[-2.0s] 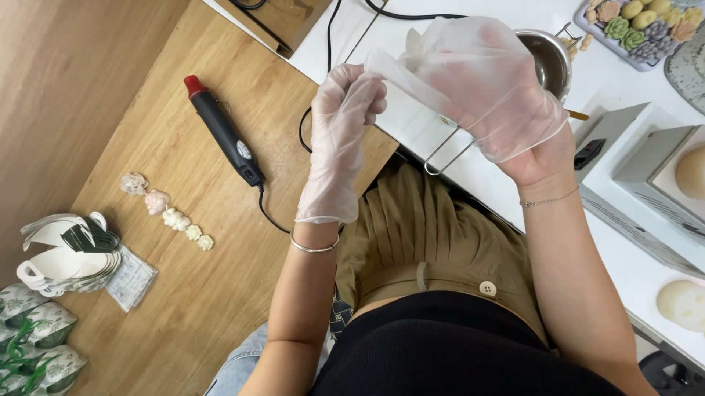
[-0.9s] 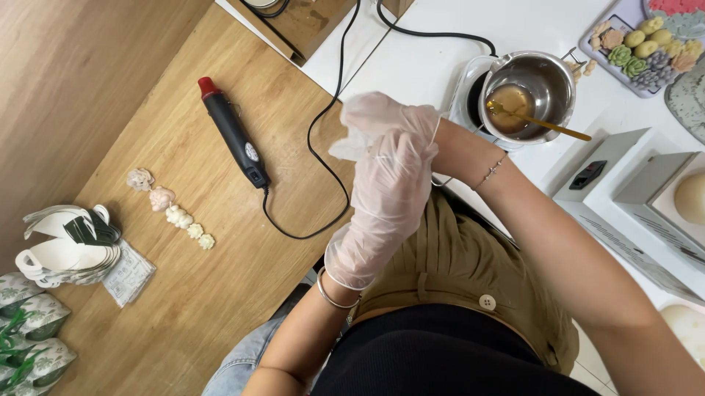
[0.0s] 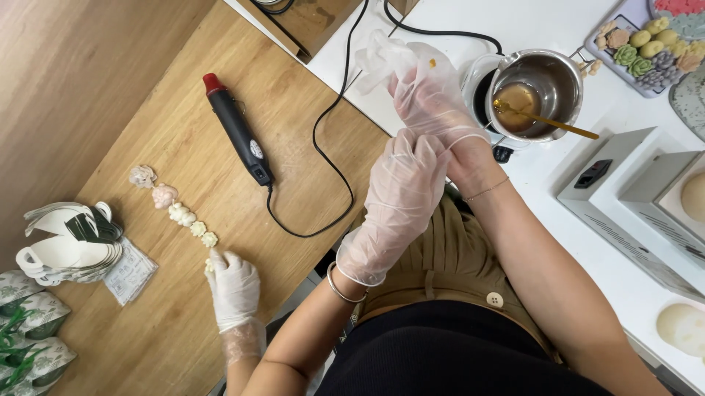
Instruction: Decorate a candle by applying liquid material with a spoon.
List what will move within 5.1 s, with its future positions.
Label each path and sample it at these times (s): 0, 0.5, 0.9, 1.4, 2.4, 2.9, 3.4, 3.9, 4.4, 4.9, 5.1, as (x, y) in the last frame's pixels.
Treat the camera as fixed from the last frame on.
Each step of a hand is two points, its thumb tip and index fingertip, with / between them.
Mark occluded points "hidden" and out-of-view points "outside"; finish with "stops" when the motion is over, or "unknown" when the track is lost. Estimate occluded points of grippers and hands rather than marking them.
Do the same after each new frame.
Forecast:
gold long-handled spoon: (548, 121) (548, 121) (548, 121) (548, 121) (548, 121) (548, 121) (548, 121) (571, 116) (592, 118) (573, 133) (567, 136)
steel melting pot with wire handle: (534, 95) (534, 95) (534, 95) (534, 95) (534, 95) (534, 95) (534, 95) (561, 91) (565, 89) (568, 96) (567, 96)
left hand: (446, 157)/(433, 156) (477, 195)/(470, 189) (497, 213)/(491, 205) (538, 243)/(528, 224) (524, 140)/(511, 147) (495, 140)/(486, 139) (399, 106)/(399, 93) (482, 152)/(469, 170) (480, 152)/(466, 170) (481, 158)/(468, 168) (480, 158)/(465, 169)
right hand: (422, 88)/(406, 69) (415, 115)/(417, 104) (423, 81)/(387, 68) (525, 46)/(454, 24) (600, 83)/(562, 16) (649, 79)/(586, 11) (661, 138)/(658, 134) (559, 127)/(559, 133) (604, 130)/(575, 134) (598, 136)/(568, 145) (592, 139)/(566, 146)

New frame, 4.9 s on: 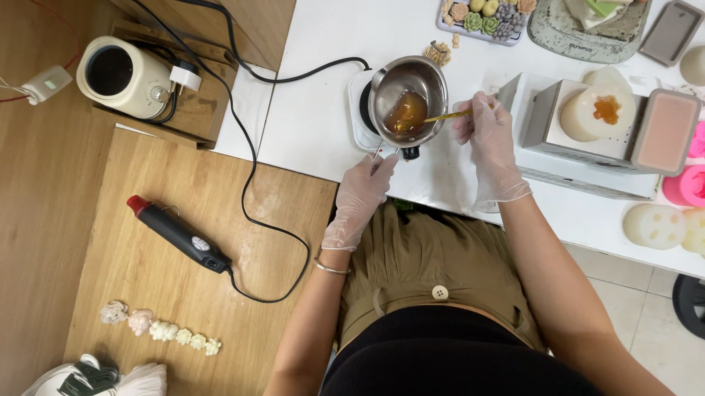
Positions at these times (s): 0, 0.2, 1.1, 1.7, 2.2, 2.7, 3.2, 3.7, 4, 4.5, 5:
gold long-handled spoon: (442, 117) (442, 118) (498, 102) outside outside (702, 102) (454, 115) (453, 117) (468, 115) (634, 102) outside
steel melting pot with wire handle: (408, 100) (408, 100) (410, 95) (430, 95) (435, 93) (425, 93) (421, 90) (424, 90) (421, 91) (424, 93) (442, 97)
right hand: (481, 92)/(463, 110) (480, 95)/(463, 110) (552, 84)/(527, 99) outside outside outside/(692, 149) (476, 101)/(458, 116) (488, 106)/(470, 117) (508, 108)/(488, 118) (678, 117)/(639, 122) outside

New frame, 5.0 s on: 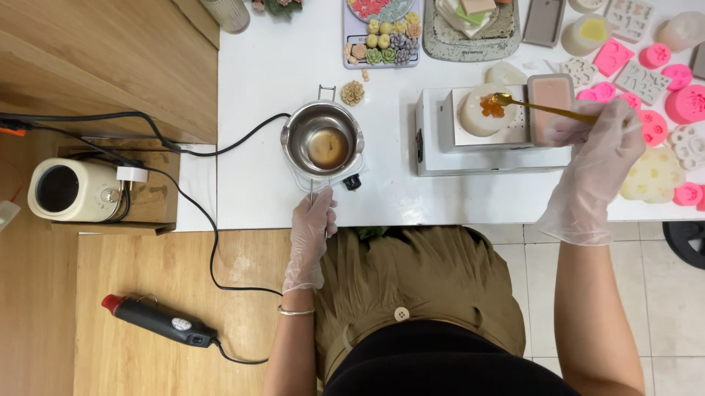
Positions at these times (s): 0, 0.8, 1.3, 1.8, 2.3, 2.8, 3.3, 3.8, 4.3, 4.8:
gold long-handled spoon: (548, 108) (532, 105) (559, 102) (373, 141) (366, 146) (369, 142) (393, 131) (535, 96) (547, 111) (523, 113)
right hand: (619, 102)/(592, 112) (572, 131)/(567, 138) (625, 123)/(595, 128) (408, 120)/(393, 134) (395, 120)/(383, 136) (401, 119)/(388, 132) (438, 109)/(420, 121) (611, 86)/(583, 96) (619, 102)/(589, 112) (555, 134)/(550, 143)

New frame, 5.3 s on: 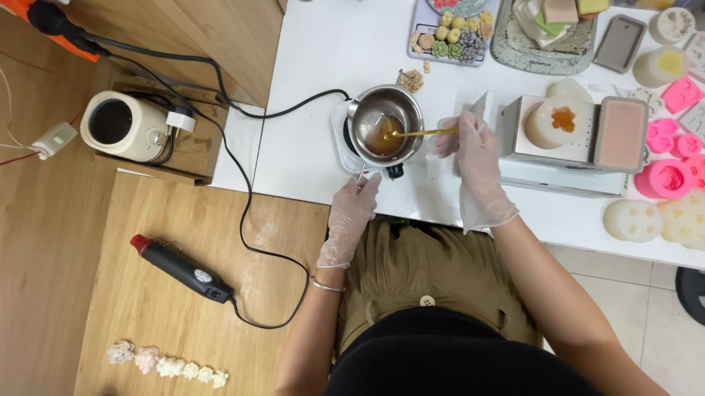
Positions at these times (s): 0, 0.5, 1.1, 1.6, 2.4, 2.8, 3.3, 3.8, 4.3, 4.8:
gold long-handled spoon: (424, 133) (421, 142) (439, 136) (602, 128) (593, 127) (476, 137) (418, 143) (418, 144) (489, 130) (619, 136)
right hand: (466, 114)/(448, 127) (453, 125)/(439, 136) (489, 121)/(467, 131) (690, 133)/(649, 139) (619, 155)/(614, 166) (534, 135)/(513, 140) (450, 126)/(434, 138) (457, 129)/(441, 139) (555, 124)/(527, 131) (702, 151)/(667, 151)

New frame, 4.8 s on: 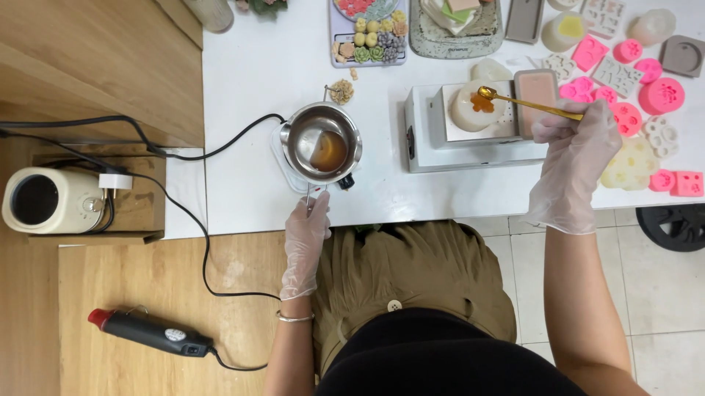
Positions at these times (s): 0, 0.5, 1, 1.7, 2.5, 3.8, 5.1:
gold long-handled spoon: (532, 105) (513, 105) (437, 126) (359, 151) (369, 145) (520, 101) (359, 146)
right hand: (603, 104)/(575, 110) (555, 123)/(538, 129) (499, 121)/(476, 127) (386, 129)/(373, 143) (412, 126)/(393, 138) (570, 102)/(549, 110) (388, 125)/(376, 138)

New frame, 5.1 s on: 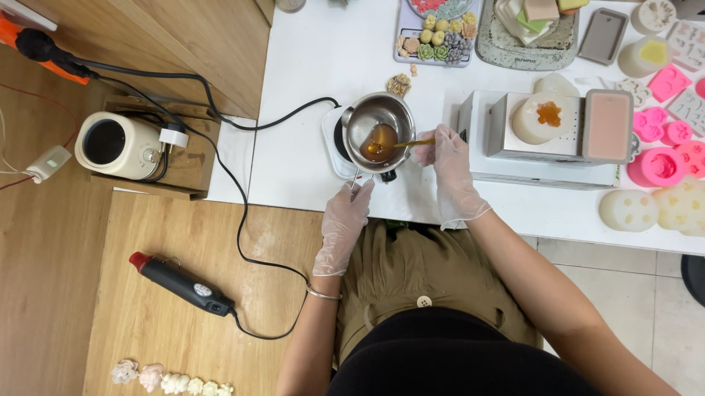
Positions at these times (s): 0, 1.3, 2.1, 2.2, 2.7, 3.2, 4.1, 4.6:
gold long-handled spoon: (409, 143) (408, 147) (415, 141) (425, 139) (570, 124) (587, 127) (429, 146) (410, 150)
right hand: (442, 127)/(426, 138) (437, 134)/(422, 143) (459, 129)/(442, 138) (475, 127)/(454, 135) (649, 131)/(615, 138) (639, 141)/(613, 145) (477, 137)/(458, 144) (440, 136)/(425, 146)

